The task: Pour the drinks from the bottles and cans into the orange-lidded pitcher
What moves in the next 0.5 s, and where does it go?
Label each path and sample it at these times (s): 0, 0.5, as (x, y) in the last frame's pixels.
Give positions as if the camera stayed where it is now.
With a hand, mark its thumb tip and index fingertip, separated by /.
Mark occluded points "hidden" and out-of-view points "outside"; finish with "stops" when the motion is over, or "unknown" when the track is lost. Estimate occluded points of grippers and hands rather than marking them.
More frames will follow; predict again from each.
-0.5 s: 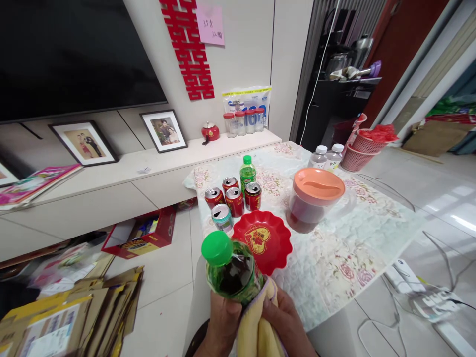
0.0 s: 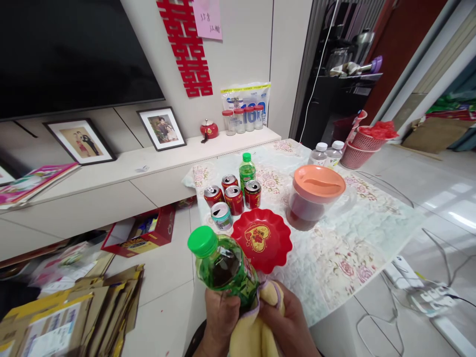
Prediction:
green bottle of dark drink: (225, 272) (282, 295)
left hand: (238, 295)/(246, 265) (297, 336)/(279, 294)

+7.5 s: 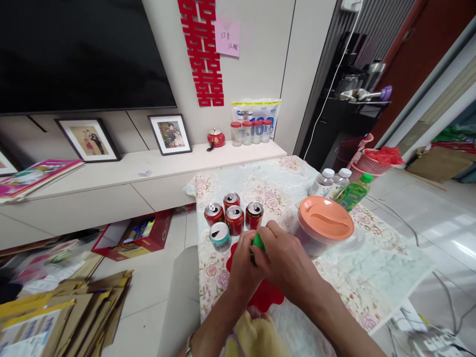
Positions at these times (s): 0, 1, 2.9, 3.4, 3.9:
green plastic bottle: (255, 258) (260, 254) (262, 250) stops
green bottle cap: (258, 241) (291, 258) (304, 288) stops
orange-lidded pitcher: (321, 228) (321, 228) hidden (321, 247) hidden
left hand: (263, 247)/(263, 238) (272, 252)/(262, 236) (269, 260)/(258, 233) stops
right hand: (261, 244)/(261, 249) (286, 262)/(283, 257) unknown

